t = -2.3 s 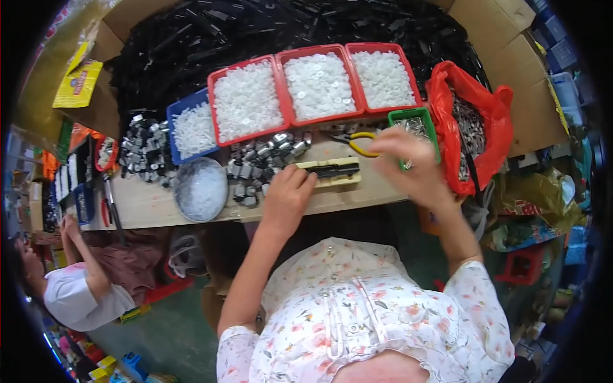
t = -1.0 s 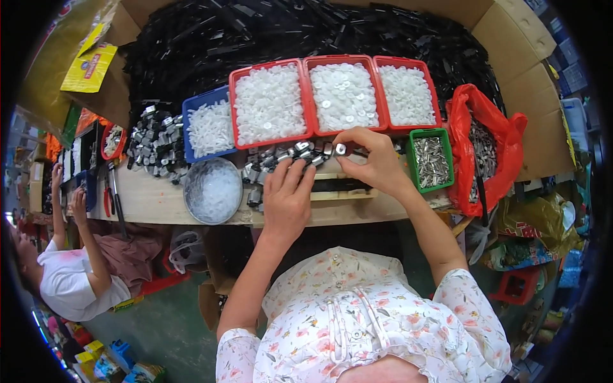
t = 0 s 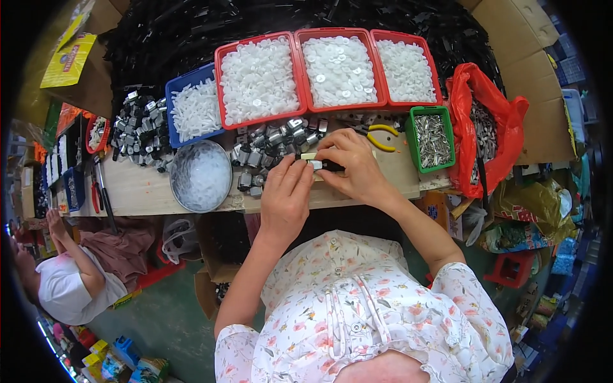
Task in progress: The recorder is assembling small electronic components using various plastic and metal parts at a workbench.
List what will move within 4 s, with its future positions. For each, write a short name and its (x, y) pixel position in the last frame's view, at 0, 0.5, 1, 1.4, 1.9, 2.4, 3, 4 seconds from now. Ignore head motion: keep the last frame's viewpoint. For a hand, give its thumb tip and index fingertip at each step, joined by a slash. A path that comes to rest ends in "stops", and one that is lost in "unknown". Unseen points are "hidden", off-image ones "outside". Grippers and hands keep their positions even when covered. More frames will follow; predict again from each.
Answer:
small white plastic gear: hidden hidden hidden hidden hidden (314, 119) (312, 139) (319, 149)
left hand: (307, 182)/(308, 166) (309, 182)/(311, 163) (265, 86)/(268, 77) (268, 72)/(268, 73) (277, 70)/(277, 70) (301, 117)/(302, 110) (300, 135)/(299, 127) (309, 149)/(305, 143)
right hand: (324, 173)/(324, 159) (340, 173)/(339, 157) (435, 135)/(438, 130) (439, 135)/(441, 131) (445, 137)/(443, 128) (330, 125)/(325, 114) (331, 138)/(323, 131) (329, 154)/(331, 145)

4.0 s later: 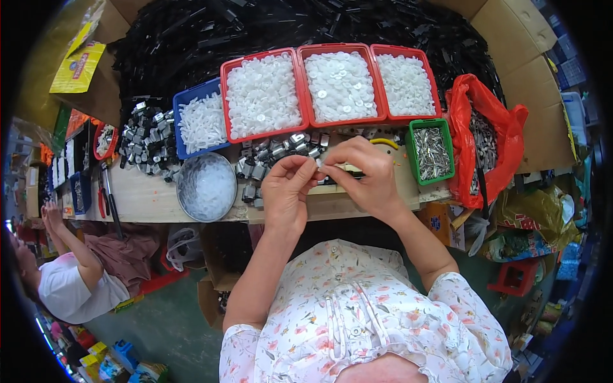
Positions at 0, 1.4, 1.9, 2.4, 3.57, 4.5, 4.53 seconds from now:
small white plastic gear: (319, 164) (328, 178) hidden hidden hidden hidden hidden
small white plastic gear: hidden hidden hidden hidden (320, 157) (339, 174) (339, 174)
left hand: (309, 163)/(306, 157) (327, 197)/(329, 182) (329, 184)/(330, 168) (327, 102)/(330, 100) (315, 164)/(314, 154) (342, 185)/(336, 164) (341, 185)/(336, 164)
right hand: (328, 168)/(330, 159) (338, 177)/(337, 171) (434, 145)/(435, 139) (437, 144)/(436, 139) (332, 163)/(330, 157) (346, 177)/(348, 170) (346, 178)/(347, 171)

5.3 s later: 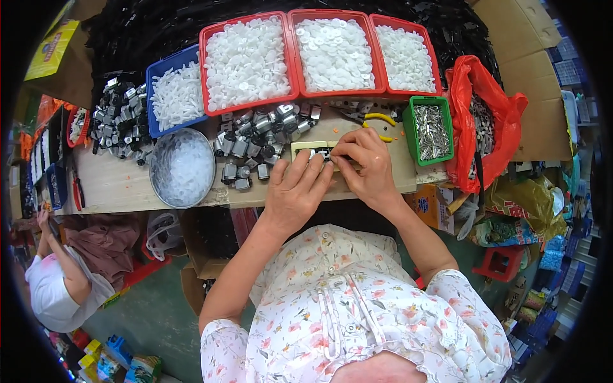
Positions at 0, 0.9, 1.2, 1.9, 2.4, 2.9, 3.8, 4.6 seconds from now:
small white plastic gear: hidden hidden hidden hidden hidden (349, 112) (352, 145) (337, 149)
left hand: (325, 182)/(328, 166) (318, 177)/(325, 163) (316, 177)/(324, 164) (381, 75)/(382, 73) (400, 71)/(400, 69) (348, 117)/(346, 105) (348, 156)/(346, 139) (339, 163)/(336, 138)
right hand: (338, 159)/(340, 153) (339, 161)/(336, 152) (348, 161)/(345, 150) (426, 130)/(428, 126) (433, 125)/(435, 123) (393, 120)/(391, 119) (359, 143)/(358, 137) (348, 160)/(349, 150)

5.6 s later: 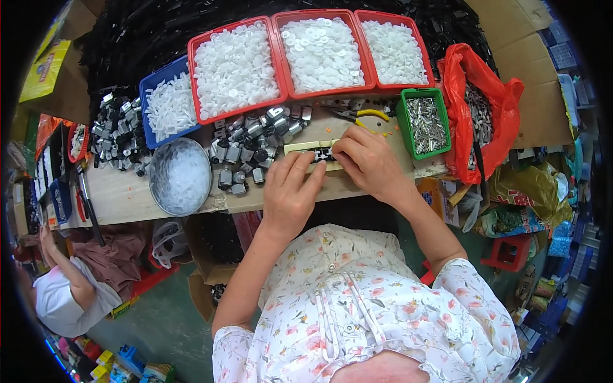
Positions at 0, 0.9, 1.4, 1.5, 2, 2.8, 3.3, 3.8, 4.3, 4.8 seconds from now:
white plastic rod: hidden hidden hidden hidden hidden hidden hidden (145, 117) (172, 150) (168, 152)
small flat metal piece: hidden hidden hidden hidden hidden hidden hidden (472, 88) (439, 83) (405, 99)
left hand: (319, 180)/(320, 164) (315, 180)/(325, 163) (319, 177)/(324, 160) (319, 179)/(323, 162) (322, 180)/(328, 159) (174, 88)/(168, 90) (188, 67)/(184, 68) (151, 121)/(147, 112) (174, 155)/(172, 147) (164, 156)/(160, 147)
right hand: (338, 159)/(340, 152) (336, 160)/(335, 152) (338, 165)/(332, 152) (347, 160)/(346, 151) (479, 104)/(476, 95) (482, 96)/(481, 90) (479, 97)/(478, 90) (477, 90)/(475, 82) (443, 90)/(441, 81) (409, 102)/(397, 87)

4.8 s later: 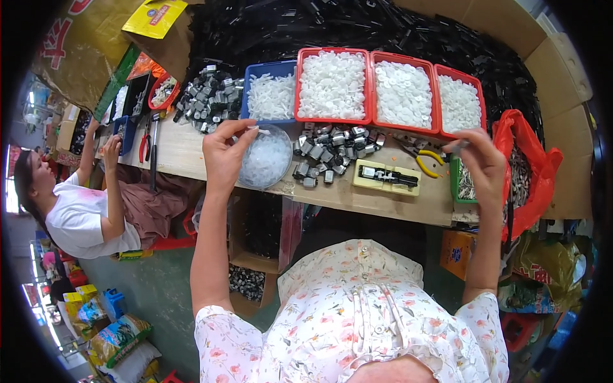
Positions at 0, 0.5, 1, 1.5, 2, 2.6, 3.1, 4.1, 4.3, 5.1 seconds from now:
white plastic rod: (261, 131) (315, 148) (330, 158) (358, 159) (356, 163) (380, 181) (404, 178) (404, 178) (404, 178) hidden
small flat metal piece: (459, 146) (348, 155) (348, 162) (374, 162) (373, 165) (402, 176) (420, 183) (413, 181) hidden hidden
left hand: (256, 132)/(254, 124) (308, 152)/(305, 139) (323, 161)/(323, 150) (343, 154)/(345, 148) (357, 171)/(355, 156) (373, 187)/(368, 174) (383, 193)/(386, 181) (384, 184)/(394, 173) (384, 186)/(393, 177) (365, 185)/(370, 169)
right hand: (462, 150)/(455, 135) (354, 163)/(351, 149) (356, 165)/(354, 160) (373, 175)/(374, 159) (382, 184)/(382, 164) (399, 200)/(399, 179) (418, 194)/(420, 179) (414, 185)/(412, 178) (413, 187)/(413, 179) (443, 48)/(437, 38)

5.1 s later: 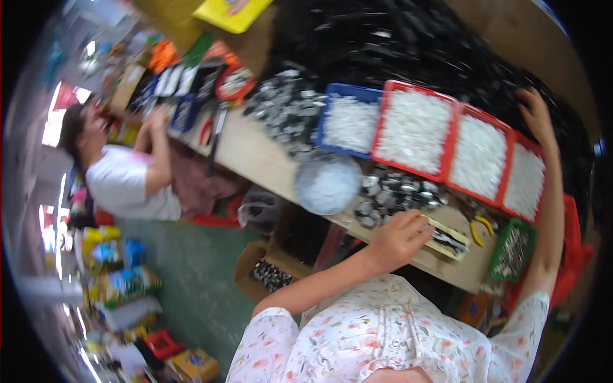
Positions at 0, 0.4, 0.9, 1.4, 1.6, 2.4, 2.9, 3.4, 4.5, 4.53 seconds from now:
black plastic casing cover: hidden hidden hidden hidden hidden hidden (459, 216) (440, 236) (431, 229) (431, 228)
left hand: (418, 236)/(428, 224) (419, 236)/(427, 223) (395, 242)/(408, 233) (414, 243)/(422, 239) (410, 239)/(418, 235) (404, 232)/(412, 226) (453, 220)/(455, 196) (427, 234)/(436, 218) (403, 223)/(406, 211) (403, 224)/(406, 211)
right hand: (524, 106)/(520, 94) (545, 117)/(541, 98) (547, 121)/(544, 117) (530, 133)/(530, 115) (541, 125)/(539, 106) (550, 98)/(550, 94) (477, 220)/(479, 222) (447, 245)/(452, 227) (434, 242)/(442, 226) (435, 242)/(442, 225)

